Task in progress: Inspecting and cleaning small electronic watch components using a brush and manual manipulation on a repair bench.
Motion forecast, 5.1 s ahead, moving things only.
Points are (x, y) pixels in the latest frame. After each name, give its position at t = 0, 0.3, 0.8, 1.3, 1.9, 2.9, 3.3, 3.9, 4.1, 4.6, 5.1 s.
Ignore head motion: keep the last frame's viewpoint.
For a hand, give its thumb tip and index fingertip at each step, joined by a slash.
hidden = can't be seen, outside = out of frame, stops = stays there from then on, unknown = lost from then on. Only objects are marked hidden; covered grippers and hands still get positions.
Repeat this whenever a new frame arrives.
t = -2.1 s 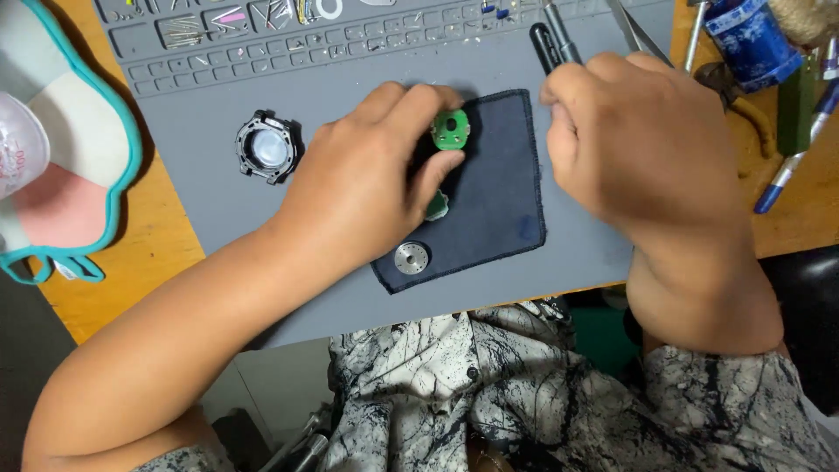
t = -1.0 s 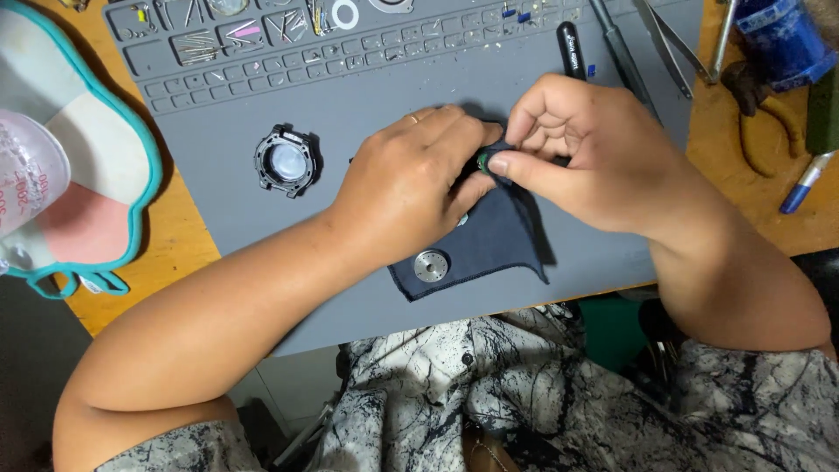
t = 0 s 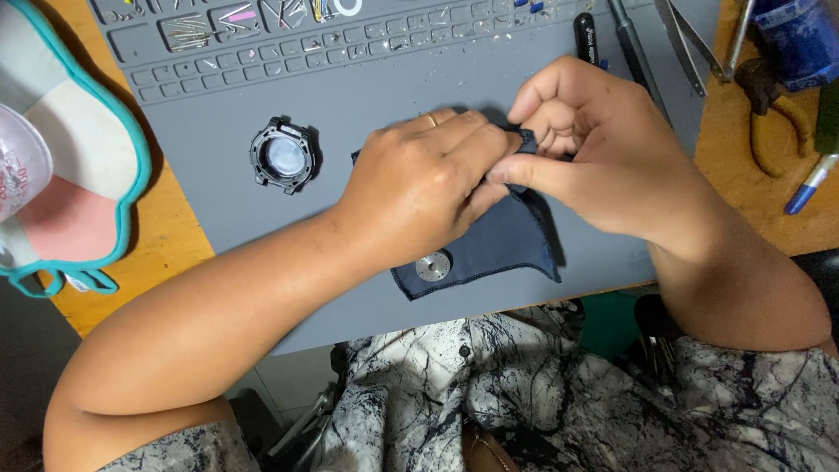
round green circuit board: (505, 161) (507, 161) (496, 169) (485, 158) (484, 156) hidden hidden (479, 159) (481, 157) (484, 150) (486, 162)
dark navy cleaning cloth: (492, 226) (492, 226) (496, 223) (487, 225) (488, 227) (481, 228) (481, 225) (482, 257) (481, 259) (481, 254) (485, 252)
left hand: (519, 179)/(506, 148) (518, 178)/(496, 147) (499, 179)/(475, 168) (501, 178)/(476, 152) (497, 175)/(463, 156) (459, 173)/(457, 151) (471, 171)/(463, 150) (476, 187)/(474, 147) (475, 182)/(476, 147) (485, 183)/(480, 147) (503, 188)/(481, 150)
right hand: (504, 162)/(517, 130) (515, 150)/(519, 108) (519, 145)/(535, 114) (517, 181)/(504, 143) (515, 175)/(493, 135) (505, 186)/(483, 133) (494, 200)/(484, 132) (503, 208)/(503, 150) (497, 224)/(490, 168) (500, 213)/(503, 168) (505, 198)/(502, 157)

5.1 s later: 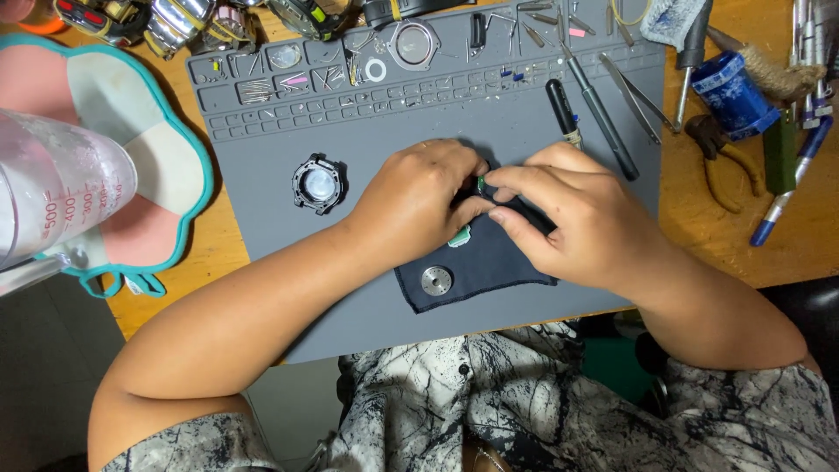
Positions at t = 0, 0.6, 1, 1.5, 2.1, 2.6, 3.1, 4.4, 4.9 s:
dark navy cleaning cloth: (477, 246) (482, 240) (485, 239) (483, 238) (485, 231) (427, 176) (450, 224) (447, 225) (443, 226)
left hand: (495, 205)/(477, 176) (495, 198)/(484, 166) (501, 207)/(486, 172) (496, 206)/(482, 176) (477, 210)/(486, 172) (489, 228)/(513, 237) (491, 419)/(554, 444) (482, 427)/(538, 451) (490, 458)/(546, 469)
right hand: (495, 208)/(491, 176) (507, 198)/(479, 173) (512, 194)/(503, 190) (529, 182)/(529, 180) (499, 204)/(513, 203) (507, 202)/(500, 198) (501, 201)/(508, 189) (502, 199)/(501, 190) (507, 200)/(492, 187)

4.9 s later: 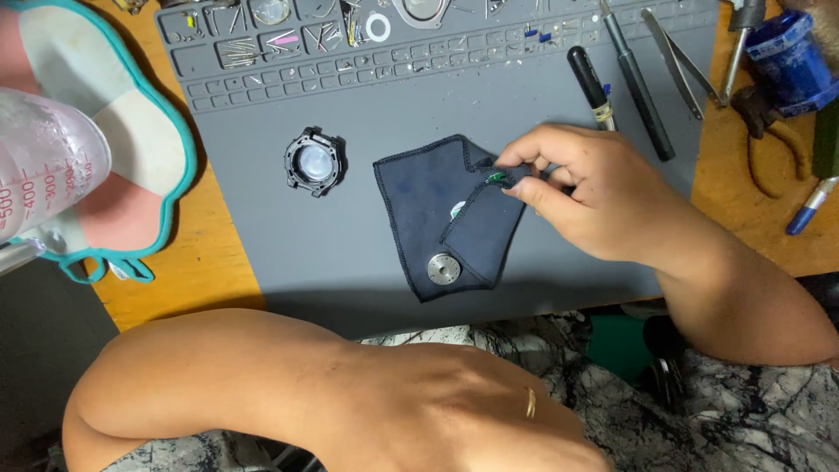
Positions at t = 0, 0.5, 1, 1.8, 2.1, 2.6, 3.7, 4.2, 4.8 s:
dark navy cleaning cloth: (448, 215) (450, 211) (485, 234) (478, 220) (478, 220) (478, 223) (475, 233) stops
left hand: outside (523, 416)/(596, 401) (497, 195)/(484, 172) (482, 177)/(481, 169) (491, 175)/(483, 169) (487, 184)/(485, 174) (479, 182)/(473, 175) (473, 179)/(469, 174) (473, 187)/(470, 181)
right hand: (521, 187)/(504, 171) (508, 194)/(515, 176) (511, 184)/(510, 176) (507, 177)/(511, 171) (502, 175)/(501, 169) (508, 184)/(509, 166) (525, 175)/(509, 159) stops

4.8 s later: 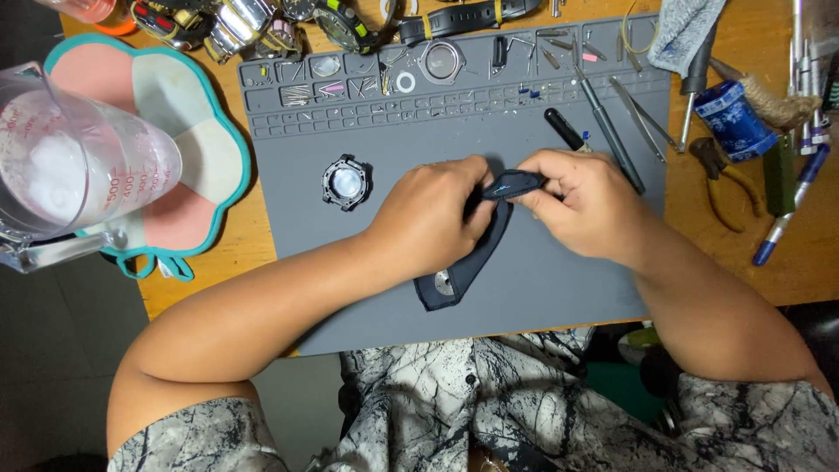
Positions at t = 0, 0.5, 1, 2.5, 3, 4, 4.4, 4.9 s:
dark navy cleaning cloth: (485, 239) (477, 240) (474, 237) (475, 234) (478, 232) (479, 233) (468, 212) (484, 232)
left hand: (486, 200)/(483, 196) (477, 199)/(475, 190) (476, 192)/(485, 187) (491, 193)/(482, 194) (491, 192)/(486, 189) (487, 193)/(477, 193) (484, 201)/(471, 169) (488, 189)/(458, 206)
right hand: (527, 191)/(516, 189) (505, 192)/(501, 185) (507, 190)/(510, 192) (501, 188)/(508, 183) (503, 192)/(509, 184) (500, 195)/(508, 187) (507, 196)/(519, 188) (513, 193)/(519, 186)

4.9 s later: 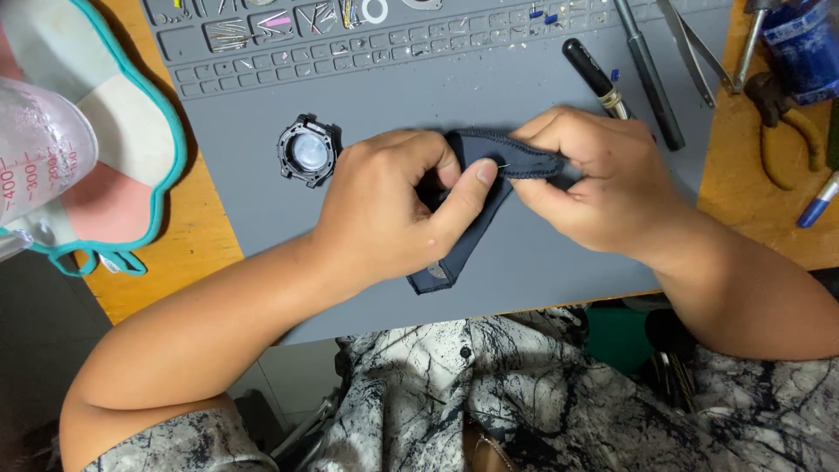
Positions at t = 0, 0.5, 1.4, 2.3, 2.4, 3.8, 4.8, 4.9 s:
round green circuit board: (498, 167) (481, 171) (470, 169) (495, 166) (470, 139) (509, 175) (502, 145) (499, 154)
dark navy cleaning cloth: (478, 216) (476, 224) (482, 215) (489, 215) (477, 216) (508, 224) stops
pink-bristled brush with black handle: (607, 93) (607, 93) (607, 93) (607, 93) (607, 93) (607, 93) (602, 133) (597, 112)
left hand: (484, 168)/(444, 189) (497, 183)/(452, 184) (481, 185)/(462, 174) (476, 183)/(498, 158) (452, 161)/(473, 133) (521, 207)/(495, 153) (511, 179)/(493, 127) (510, 183)/(495, 126)
right hand: (515, 162)/(523, 154) (513, 175)/(533, 168) (507, 176)/(516, 167) (587, 189)/(544, 194) (525, 191)/(495, 163) (638, 66)/(653, 40) (594, 128)/(599, 113) (589, 118)/(595, 106)

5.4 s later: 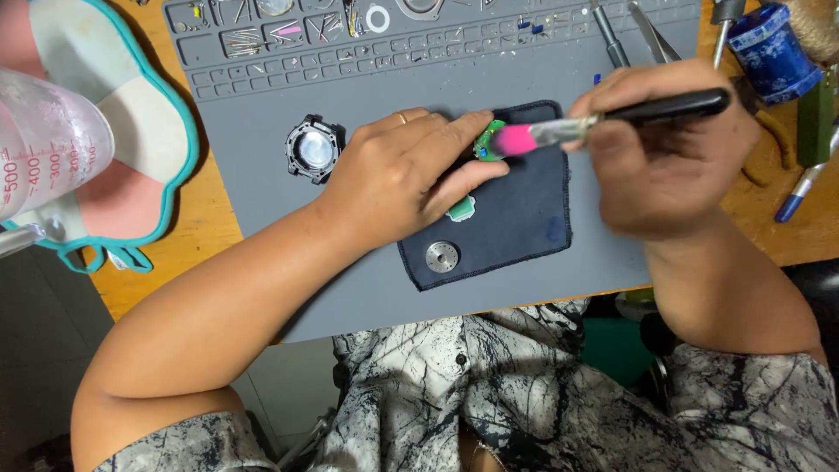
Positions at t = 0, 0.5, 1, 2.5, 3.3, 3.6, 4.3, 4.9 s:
round green circuit board: (490, 142) (490, 134) (475, 132) (489, 158) (488, 171) (487, 152) (470, 137) (484, 147)
pink-bristled brush with black handle: (606, 121) (608, 117) (583, 136) (619, 145) (590, 152) (584, 156) (551, 189) (592, 169)
left hand: (503, 172)/(488, 121) (499, 160)/(489, 104) (486, 164)/(486, 114) (496, 193)/(489, 138) (497, 202)/(491, 148) (495, 194)/(491, 139) (462, 132)/(497, 137) (477, 160)/(495, 141)
right hand: (591, 126)/(601, 101) (593, 135)/(604, 96) (574, 143)/(586, 117) (599, 142)/(599, 123) (579, 163)/(590, 136) (575, 163)/(588, 142) (541, 194)/(554, 185) (570, 192)/(583, 167)

